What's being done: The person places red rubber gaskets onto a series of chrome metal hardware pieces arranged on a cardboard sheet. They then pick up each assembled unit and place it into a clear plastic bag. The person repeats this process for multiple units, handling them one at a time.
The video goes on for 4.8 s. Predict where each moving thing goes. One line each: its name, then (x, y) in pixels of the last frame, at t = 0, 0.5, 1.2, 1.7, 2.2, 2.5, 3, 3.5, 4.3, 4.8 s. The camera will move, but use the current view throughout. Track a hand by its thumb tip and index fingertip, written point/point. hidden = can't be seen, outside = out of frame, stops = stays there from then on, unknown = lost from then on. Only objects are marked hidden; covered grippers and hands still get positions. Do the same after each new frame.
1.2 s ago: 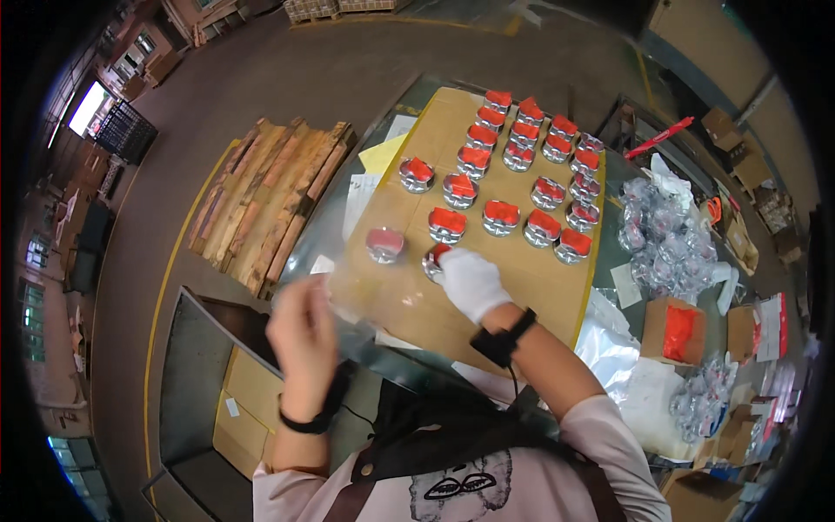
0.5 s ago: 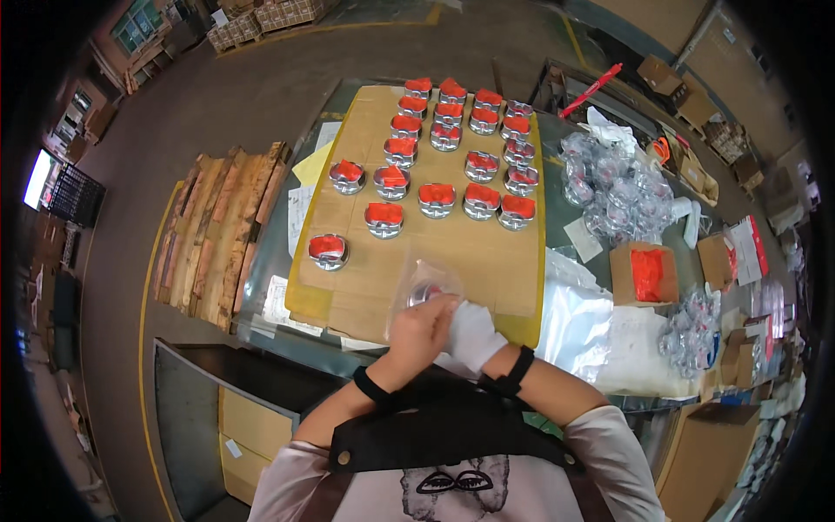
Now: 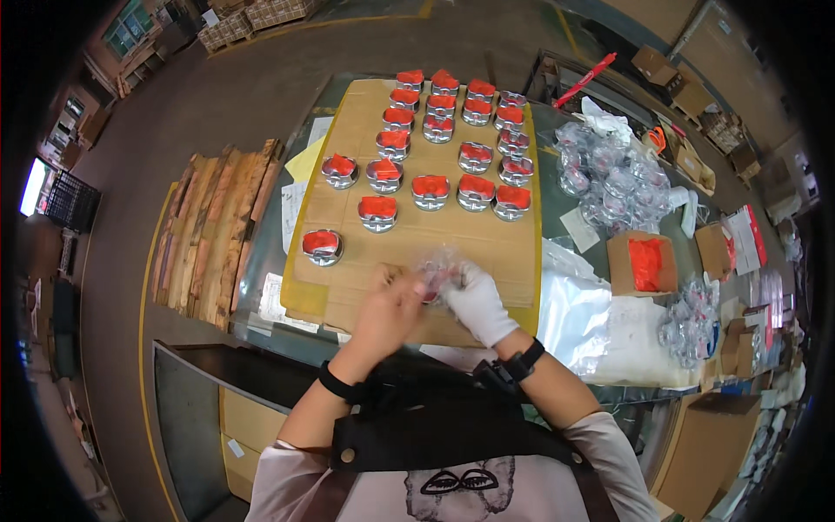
clear plastic bag: (437, 274) (421, 287) hidden hidden hidden hidden hidden hidden hidden hidden
stack of clear plastic bags: (571, 316) (571, 316) (571, 316) (560, 325) (558, 326) (569, 335) (430, 280) stops
chrome piece with red gasket: (511, 202) (511, 202) (511, 202) (511, 202) (511, 202) (511, 202) (511, 202) (511, 202) (465, 253) (501, 259)
clear plastic bag: hidden hidden hidden hidden hidden hidden hidden (453, 278) (458, 299) (494, 275)
left hand: (422, 286)/(420, 281) (421, 309)/(413, 295) (552, 308)/(550, 283) (563, 322)/(568, 284) (549, 332)/(555, 317) (569, 345)/(584, 325) (463, 284)/(450, 281) (440, 280)/(440, 273) (457, 283)/(456, 289) (487, 273)/(493, 273)
right hand: (435, 289)/(443, 271) (429, 291)/(421, 286) (702, 336)/(703, 337) (588, 335)/(587, 327) (585, 342)/(604, 315) (593, 355)/(593, 335) (485, 286)/(495, 280) (468, 279)/(470, 281) (467, 279)/(483, 260) (504, 272)/(497, 262)

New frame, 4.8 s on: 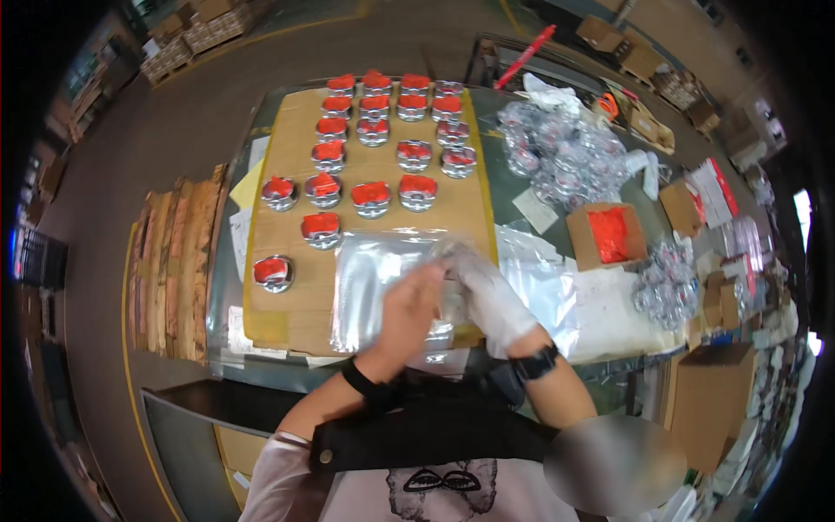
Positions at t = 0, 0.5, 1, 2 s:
chrome piece with red gasket: (450, 261) (483, 295) (483, 295) hidden
clear plastic bag: (446, 277) (481, 292) (479, 294) hidden
clear plastic bag: hidden hidden (427, 290) (401, 300)
left hand: (438, 277)/(446, 275) (468, 317)/(464, 309) (459, 300)/(455, 275) (392, 307)/(378, 290)
right hand: (456, 273)/(449, 262) (489, 315)/(485, 301) (494, 302)/(492, 296) (398, 294)/(410, 300)

